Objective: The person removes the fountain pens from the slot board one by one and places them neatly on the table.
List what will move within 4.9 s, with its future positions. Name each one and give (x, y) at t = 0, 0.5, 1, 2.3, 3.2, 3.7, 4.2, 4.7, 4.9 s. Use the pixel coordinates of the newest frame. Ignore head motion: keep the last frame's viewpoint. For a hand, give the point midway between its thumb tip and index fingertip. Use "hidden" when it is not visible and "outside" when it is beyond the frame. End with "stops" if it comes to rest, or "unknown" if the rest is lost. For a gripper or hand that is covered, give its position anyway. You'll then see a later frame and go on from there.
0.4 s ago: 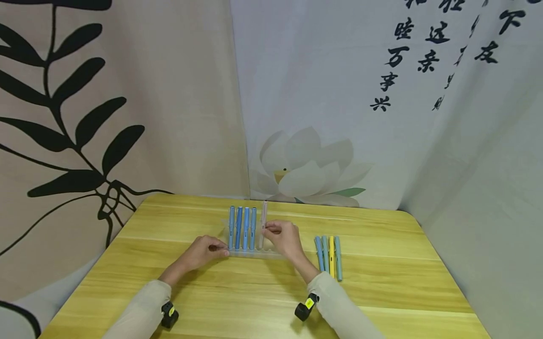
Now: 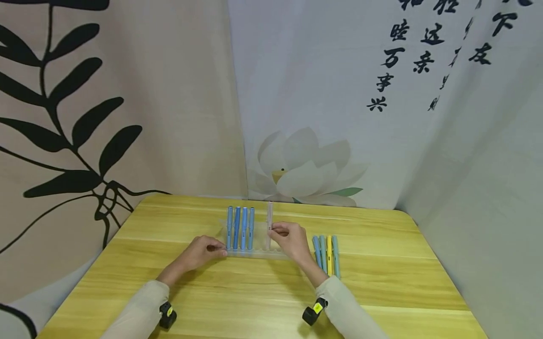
pale pink fountain pen: (269, 226) (284, 228) (301, 232) (342, 248) (347, 256) stops
right hand: (263, 229) (278, 231) (295, 235) (336, 249) (341, 258) (340, 258) (340, 250) (317, 236) (305, 234)

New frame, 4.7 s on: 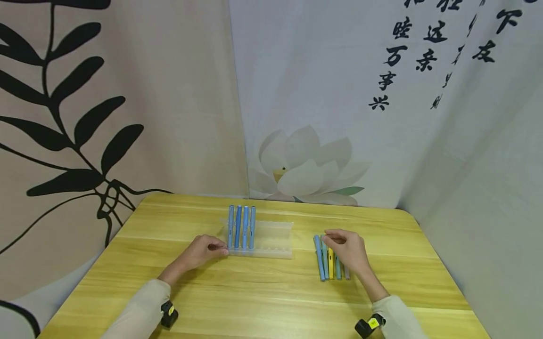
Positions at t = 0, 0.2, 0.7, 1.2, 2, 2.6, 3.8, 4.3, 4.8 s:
grey-blue fountain pen: (253, 228) (253, 228) (253, 228) (253, 228) (253, 228) (253, 228) (269, 223) (286, 223) (306, 226)
right hand: (318, 235) (306, 233) (279, 232) (260, 234) (246, 234) (246, 235) (263, 225) (280, 226) (300, 230)

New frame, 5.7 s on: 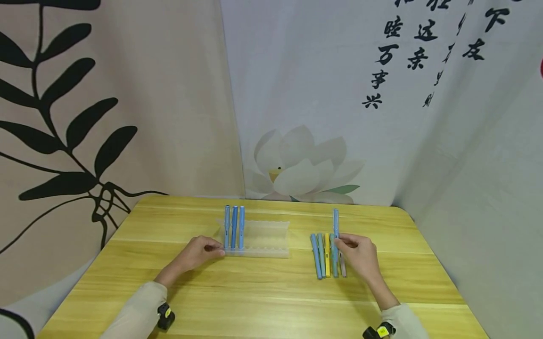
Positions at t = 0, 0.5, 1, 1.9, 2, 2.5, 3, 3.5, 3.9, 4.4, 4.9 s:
grey-blue fountain pen: (336, 234) (349, 241) (351, 250) (348, 255) stops
right hand: (331, 237) (344, 243) (347, 251) (346, 254) (347, 253) (336, 239) (312, 230) (285, 227) (263, 229) (245, 232) (236, 233)

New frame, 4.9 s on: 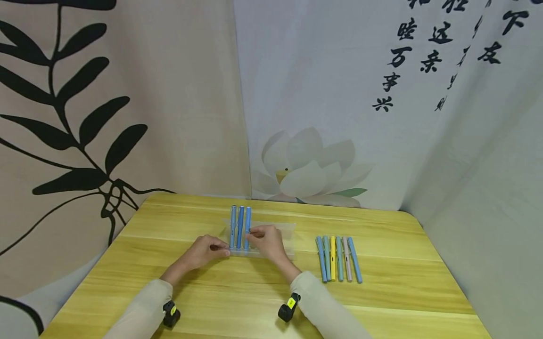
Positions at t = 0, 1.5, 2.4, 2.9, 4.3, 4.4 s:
sky blue fountain pen: (248, 229) (255, 221) (284, 225) (303, 228) (361, 245) (364, 248)
right hand: (241, 233) (248, 224) (277, 229) (296, 231) (355, 248) (357, 250)

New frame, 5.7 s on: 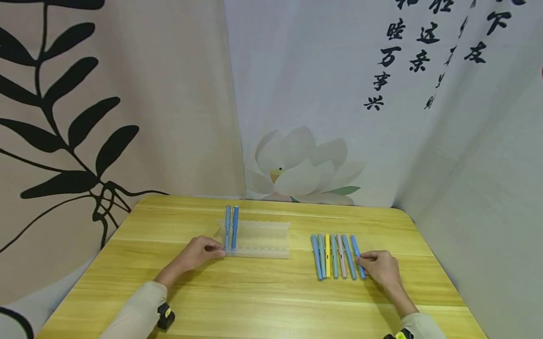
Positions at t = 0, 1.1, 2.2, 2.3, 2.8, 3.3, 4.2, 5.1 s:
dark blue fountain pen: (235, 228) (235, 228) (235, 228) (235, 228) (235, 228) (235, 227) (236, 221) (264, 220)
right hand: (352, 259) (311, 232) (250, 232) (246, 233) (234, 232) (229, 233) (230, 226) (258, 222)

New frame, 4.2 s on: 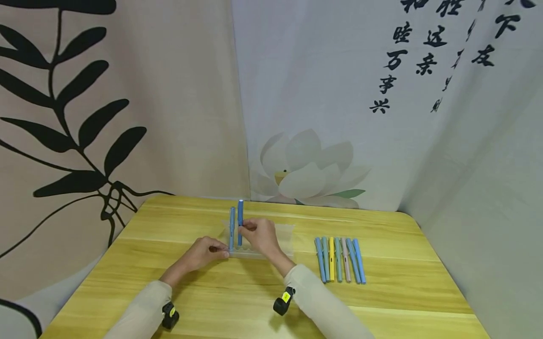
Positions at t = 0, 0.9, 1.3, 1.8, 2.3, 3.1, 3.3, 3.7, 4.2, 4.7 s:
dark blue fountain pen: (240, 222) (268, 222) (288, 221) (313, 224) (336, 228) (364, 240) (369, 243) (373, 250) (371, 258) (369, 262)
right hand: (234, 227) (262, 224) (282, 223) (308, 227) (330, 230) (359, 240) (364, 243) (368, 250) (366, 259) (364, 262)

